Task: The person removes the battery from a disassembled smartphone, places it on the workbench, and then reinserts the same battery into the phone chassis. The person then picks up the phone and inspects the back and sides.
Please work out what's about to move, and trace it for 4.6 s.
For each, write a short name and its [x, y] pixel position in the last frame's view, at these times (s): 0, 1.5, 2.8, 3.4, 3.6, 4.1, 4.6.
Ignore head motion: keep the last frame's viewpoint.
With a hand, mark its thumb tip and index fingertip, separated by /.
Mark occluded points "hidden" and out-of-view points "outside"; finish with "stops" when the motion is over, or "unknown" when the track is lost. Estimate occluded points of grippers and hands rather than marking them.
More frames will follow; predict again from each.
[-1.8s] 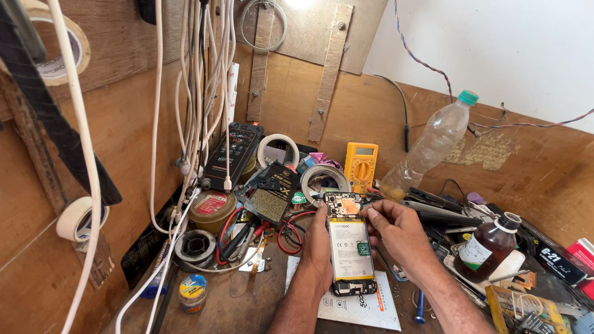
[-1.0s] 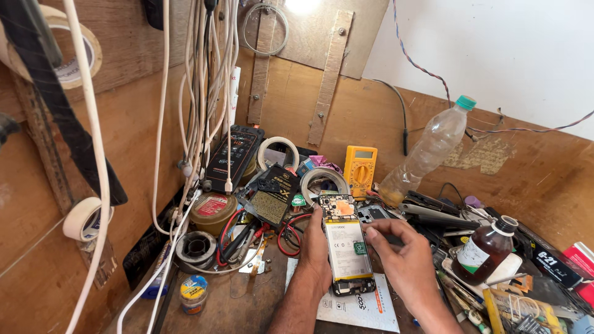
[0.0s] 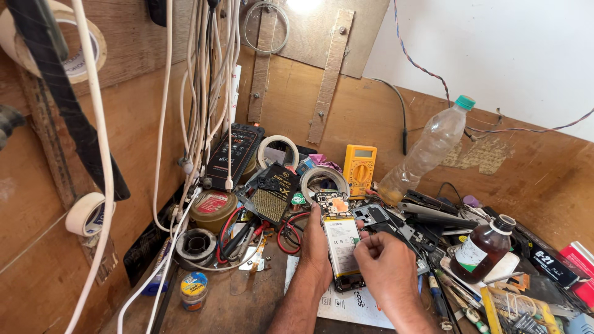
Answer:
disassembled smartphone with battery: [342, 241] [355, 241] [348, 241] [346, 241] [347, 239] [375, 232] [444, 239]
left hand: [314, 206]/[349, 211] [336, 187]/[364, 208] [330, 190]/[356, 211] [329, 191]/[354, 212] [329, 189]/[354, 210] [345, 188]/[380, 198] [439, 201]/[433, 206]
right hand: [361, 246]/[366, 249] [368, 237]/[371, 244] [371, 232]/[371, 238] [368, 231]/[368, 237] [369, 230]/[368, 235] [407, 234]/[408, 230] [468, 243]/[472, 235]

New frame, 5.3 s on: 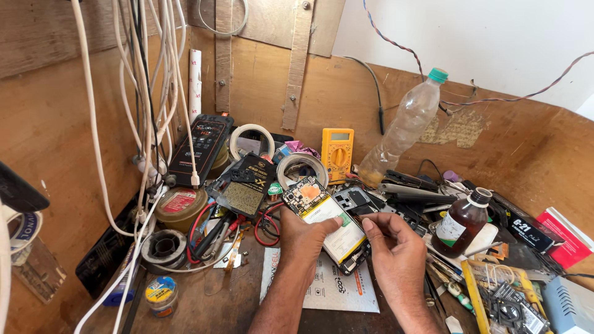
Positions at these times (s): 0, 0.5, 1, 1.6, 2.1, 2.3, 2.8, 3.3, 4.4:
disassembled smartphone with battery: [328, 225] [287, 226] [293, 231] [300, 231] [295, 234] [294, 234] [299, 226] [306, 216] [311, 213]
left hand: [339, 221]/[310, 199] [299, 223]/[272, 202] [302, 226]/[274, 203] [310, 229]/[281, 205] [305, 231]/[276, 208] [301, 233]/[274, 207] [308, 221]/[282, 192] [314, 214]/[290, 185] [256, 171]/[315, 174]
right hand: [366, 223]/[367, 219] [312, 228]/[320, 228] [332, 225]/[336, 229] [326, 233]/[332, 240] [327, 232]/[332, 239] [325, 231]/[329, 239] [335, 218]/[335, 221] [336, 213]/[336, 217] [345, 209]/[336, 211]

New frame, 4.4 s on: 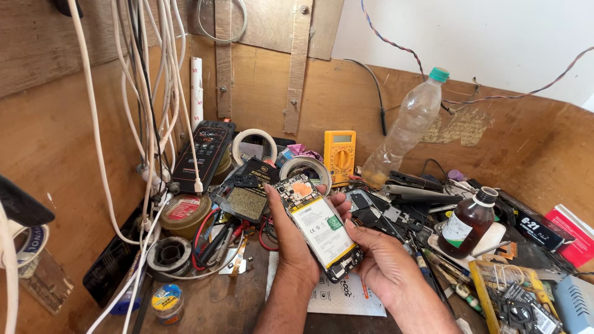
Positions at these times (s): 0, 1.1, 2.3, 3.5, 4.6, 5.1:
disassembled smartphone with battery: [319, 228] [286, 236] [294, 205] [307, 202] [311, 211] [326, 210]
left hand: [262, 188]/[322, 188] [225, 203]/[286, 201] [248, 157]/[303, 171] [267, 151]/[316, 159] [271, 162]/[326, 177] [284, 157]/[339, 174]
right hand: [354, 222]/[344, 224] [321, 233]/[315, 237] [310, 203]/[318, 204] [322, 176]/[316, 174] [314, 213]/[333, 220] [343, 205]/[342, 221]

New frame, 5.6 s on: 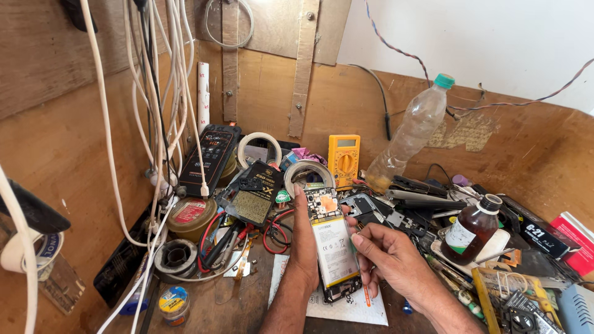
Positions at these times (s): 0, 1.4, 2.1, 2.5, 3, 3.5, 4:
disassembled smartphone with battery: [333, 244] [301, 242] [312, 242] [323, 242] [305, 242] [313, 237] [295, 243]
left hand: [291, 192]/[344, 208] [252, 197]/[309, 206] [263, 194]/[320, 207] [273, 195]/[328, 205] [257, 193]/[311, 206] [266, 192]/[319, 201] [254, 195]/[304, 207]
right hand: [357, 237]/[361, 256] [325, 250]/[327, 244] [341, 247]/[336, 253] [351, 250]/[350, 229] [335, 252]/[326, 230] [340, 246]/[332, 231] [306, 251]/[315, 242]

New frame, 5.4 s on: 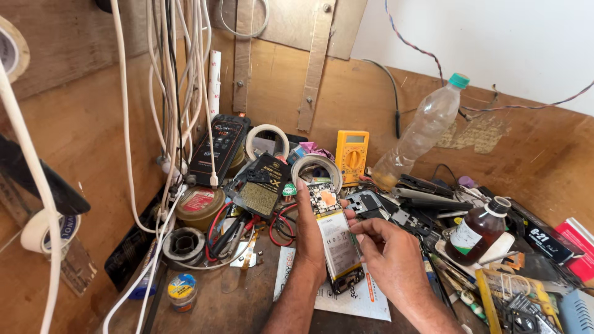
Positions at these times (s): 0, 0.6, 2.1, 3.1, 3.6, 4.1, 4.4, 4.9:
disassembled smartphone with battery: [337, 238] [370, 276] [344, 258] [335, 221] [339, 217] [334, 238] [339, 241] [358, 239]
left hand: [295, 186]/[340, 201] [327, 222]/[378, 238] [306, 198]/[349, 212] [303, 170]/[339, 183] [310, 171]/[343, 182] [300, 185]/[342, 196] [303, 183]/[353, 198] [320, 181]/[372, 191]
right hand: [360, 237]/[355, 232] [383, 275]/[390, 273] [359, 254]/[371, 276] [348, 217]/[355, 236] [352, 210]/[363, 228] [349, 232]/[364, 253] [358, 236]/[366, 257] [378, 233]/[384, 253]

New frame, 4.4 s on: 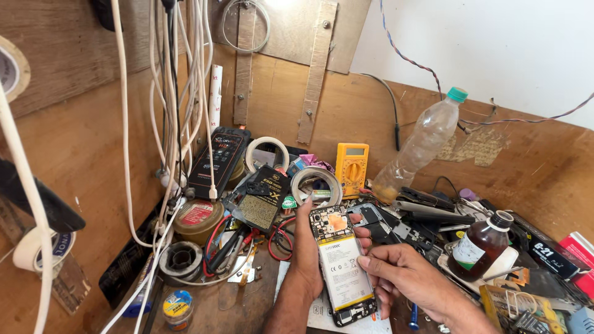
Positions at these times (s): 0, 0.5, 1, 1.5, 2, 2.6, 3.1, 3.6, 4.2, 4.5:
disassembled smartphone with battery: [343, 265] [363, 262] [374, 260] [374, 257] [371, 257] [362, 270] [356, 272] [348, 266] [344, 263] [342, 259]
left hand: [304, 200]/[358, 217] [322, 198]/[378, 209] [335, 199]/[388, 208] [337, 198]/[388, 205] [335, 201]/[385, 212] [322, 199]/[377, 213] [316, 199]/[358, 218] [318, 201]/[358, 207] [312, 196]/[346, 206] [321, 198]/[337, 207]
right hand: [364, 260]/[373, 283] [385, 256]/[391, 278] [396, 257]/[399, 280] [394, 255]/[399, 276] [392, 255]/[394, 277] [386, 265]/[392, 290] [372, 264]/[383, 288] [369, 258]/[379, 283] [350, 259]/[366, 282] [349, 248]/[359, 272]

